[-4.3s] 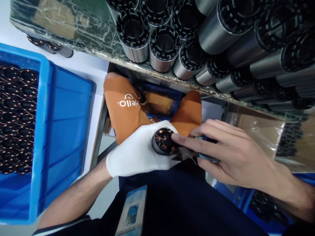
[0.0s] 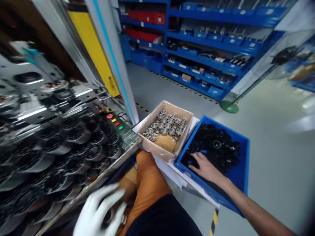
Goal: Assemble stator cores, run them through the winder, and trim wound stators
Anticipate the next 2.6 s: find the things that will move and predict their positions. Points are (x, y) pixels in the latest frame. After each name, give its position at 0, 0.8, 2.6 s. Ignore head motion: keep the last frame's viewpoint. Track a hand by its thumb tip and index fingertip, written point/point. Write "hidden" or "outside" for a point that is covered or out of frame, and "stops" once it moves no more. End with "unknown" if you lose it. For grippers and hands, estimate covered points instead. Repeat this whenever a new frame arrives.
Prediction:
bare steel stator cores: hidden (162, 129) outside
bunch of black plastic insulator caps: hidden (196, 163) outside
left hand: (133, 189)/(135, 178) (164, 133)/(163, 129) outside/(110, 207)
right hand: (190, 162)/(191, 157) (192, 168)/(192, 165) outside/(97, 235)

